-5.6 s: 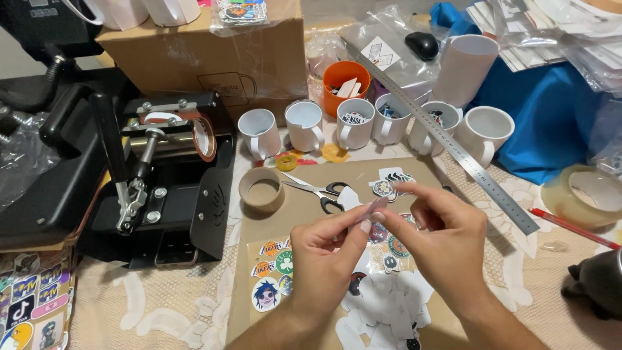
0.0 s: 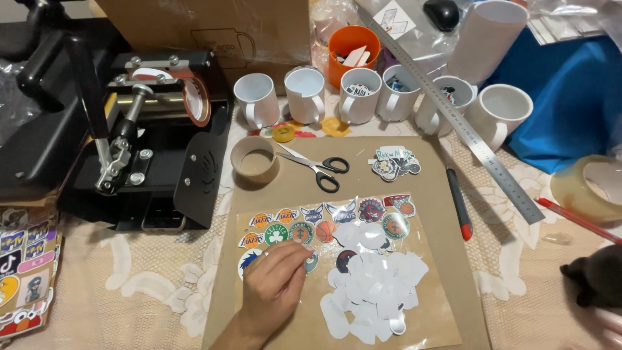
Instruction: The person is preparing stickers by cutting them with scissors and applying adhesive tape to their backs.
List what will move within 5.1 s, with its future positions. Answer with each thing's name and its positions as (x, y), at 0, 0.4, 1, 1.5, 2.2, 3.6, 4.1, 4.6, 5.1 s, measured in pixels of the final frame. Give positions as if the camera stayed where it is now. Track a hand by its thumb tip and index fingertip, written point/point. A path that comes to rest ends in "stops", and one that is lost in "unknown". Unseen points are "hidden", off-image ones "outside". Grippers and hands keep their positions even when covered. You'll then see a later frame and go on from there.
small yellow tape roll: (284, 133) (284, 133) (282, 132) (343, 154) (419, 174) (420, 188) (407, 186) (391, 191) (420, 166)
left hand: (299, 257)/(309, 253) (292, 254)/(304, 250) (300, 262)/(310, 256) (298, 246)/(310, 236) (371, 206)/(370, 151) (379, 208)/(379, 169) (378, 190)/(390, 160) (370, 186)/(392, 172) (373, 179)/(385, 147)

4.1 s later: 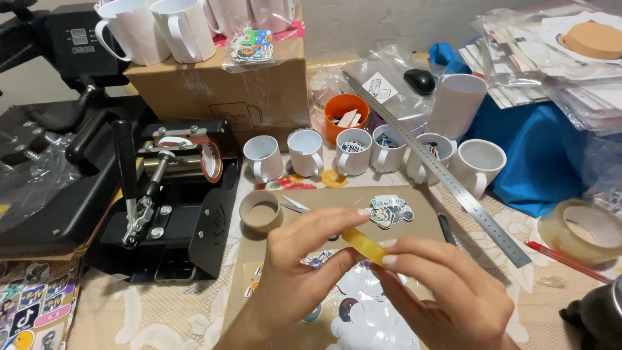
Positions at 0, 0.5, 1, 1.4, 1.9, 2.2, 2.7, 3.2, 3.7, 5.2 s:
small yellow tape roll: (366, 247) (359, 250) (384, 226) (372, 249) (364, 248) (375, 251) (379, 243) (372, 240) stops
left hand: (359, 245)/(365, 219) (354, 240)/(370, 229) (354, 235)/(365, 207) (355, 239)/(369, 219) (354, 238)/(367, 218) (360, 242)/(377, 222) (376, 239)/(382, 221) (364, 233)/(370, 215) stops
right hand: (375, 270)/(390, 257) (362, 269)/(372, 259) (395, 231)/(404, 204) (388, 232)/(368, 224) (360, 260)/(382, 253) (365, 256)/(382, 252) (370, 257)/(400, 254) (368, 255)/(388, 247) (367, 253)/(385, 249) (352, 274)/(384, 245)

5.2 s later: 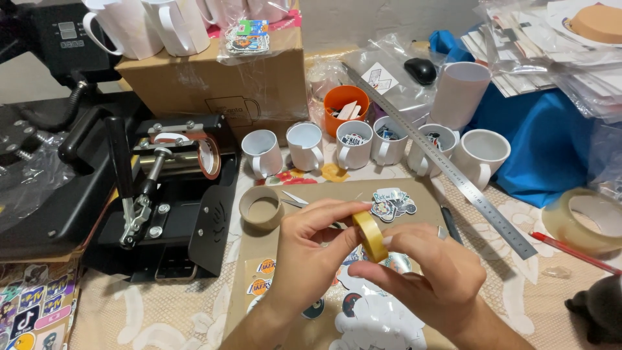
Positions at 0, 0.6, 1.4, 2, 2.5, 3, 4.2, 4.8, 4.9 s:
small yellow tape roll: (370, 236) (385, 226) (385, 237) stops
left hand: (366, 227)/(370, 208) (383, 248)/(380, 242) (376, 245)/(382, 222) (395, 271)/(379, 218) (383, 252)/(379, 224) stops
right hand: (354, 271)/(386, 241) (388, 249)/(414, 232) (379, 259)/(397, 244) (380, 276)/(422, 254) (373, 274)/(406, 243) (377, 271)/(404, 243) (380, 271)/(406, 251) (381, 267)/(405, 242) (381, 265)/(402, 247)

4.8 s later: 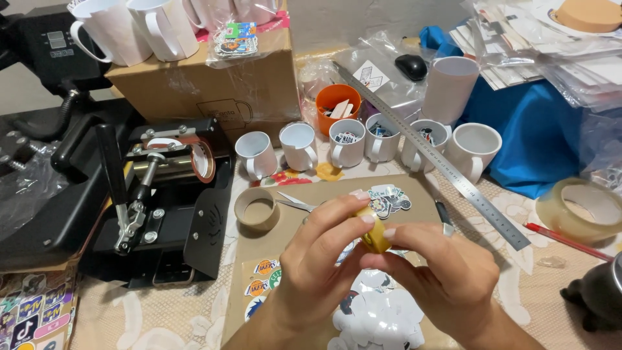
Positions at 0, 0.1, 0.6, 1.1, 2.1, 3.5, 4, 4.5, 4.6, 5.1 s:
small yellow tape roll: (373, 231) (375, 231) (374, 229) (364, 234) (392, 229) (364, 244) (363, 241) (362, 243) (361, 242) (355, 237)
left hand: (370, 244)/(369, 220) (372, 244)/(369, 220) (371, 242)/(367, 218) (375, 246)/(353, 226) (357, 237)/(360, 223) (336, 246)/(358, 231) (331, 243)/(356, 230) (348, 244)/(358, 231) (351, 241)/(358, 231) (329, 236)/(348, 223)
right hand: (372, 263)/(395, 237) (372, 261)/(392, 242) (369, 258)/(387, 235) (370, 264)/(361, 235) (368, 250)/(395, 227) (395, 256)/(391, 249) (392, 252)/(389, 249) (387, 248)/(390, 248) (389, 245)/(389, 246) (385, 254)/(387, 229)

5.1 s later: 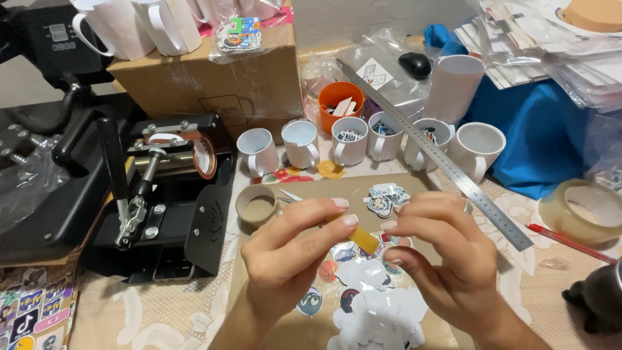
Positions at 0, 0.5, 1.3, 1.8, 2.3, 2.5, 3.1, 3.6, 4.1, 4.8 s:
small yellow tape roll: (358, 236) (363, 236) (389, 219) (397, 221) (394, 218) (390, 221) (394, 220) (389, 223) (395, 221) (391, 218)
left hand: (331, 235)/(350, 222) (350, 237)/(361, 224) (348, 227)/(347, 202) (354, 234)/(361, 219) (360, 234)/(359, 227) (354, 235)/(357, 233) (363, 233)/(362, 220) (349, 227)/(358, 231) (356, 234)/(348, 201) (359, 225)/(359, 224)
right hand: (387, 254)/(389, 228) (396, 240)/(392, 239) (380, 248)/(394, 218) (378, 246)/(394, 231) (388, 246)/(387, 235) (380, 246)/(386, 234) (374, 247)/(393, 231) (369, 251)/(386, 233) (374, 247)/(397, 233) (372, 243)/(386, 229)

